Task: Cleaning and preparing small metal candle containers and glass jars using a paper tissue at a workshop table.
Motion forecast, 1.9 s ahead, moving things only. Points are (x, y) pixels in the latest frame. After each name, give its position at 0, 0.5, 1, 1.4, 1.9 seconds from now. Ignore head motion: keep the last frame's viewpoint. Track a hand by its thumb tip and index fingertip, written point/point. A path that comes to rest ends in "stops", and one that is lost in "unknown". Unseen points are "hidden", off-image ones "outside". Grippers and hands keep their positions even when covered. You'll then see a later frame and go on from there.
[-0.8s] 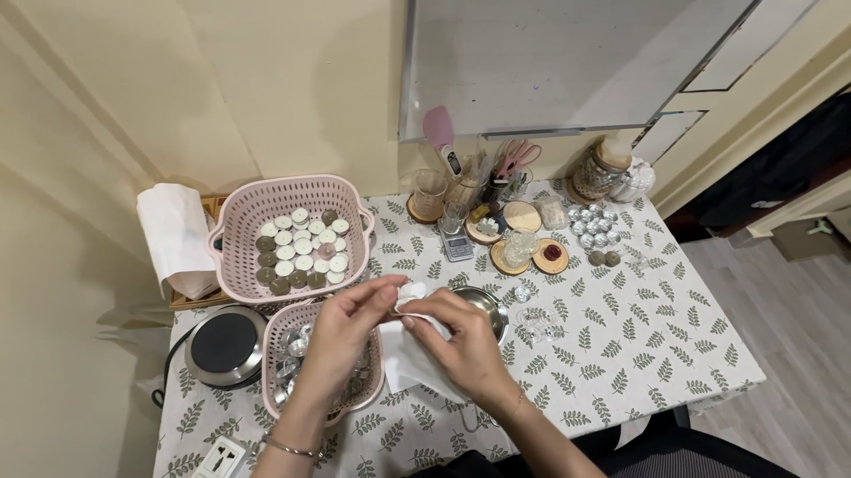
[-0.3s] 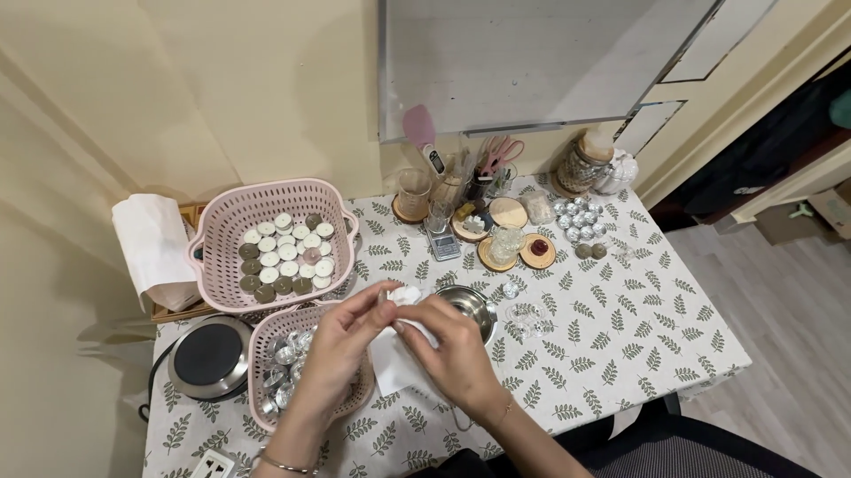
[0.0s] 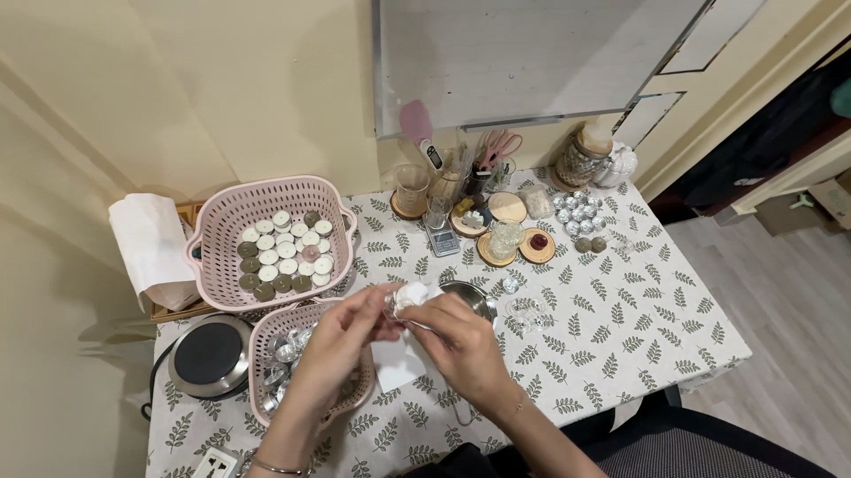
white paper tissue: (400, 345) (398, 347) (397, 346) (393, 361) (394, 336)
small clear candle cup: (392, 305) (386, 315) (375, 326) stops
left hand: (378, 297)/(402, 296) (380, 316)/(394, 295) (361, 322)/(381, 306) (381, 336)/(371, 294) (351, 319)/(375, 304)
right hand: (416, 329)/(408, 311) (414, 331)/(404, 317) (410, 339)/(399, 326) (391, 337)/(382, 329) (408, 328)/(378, 304)

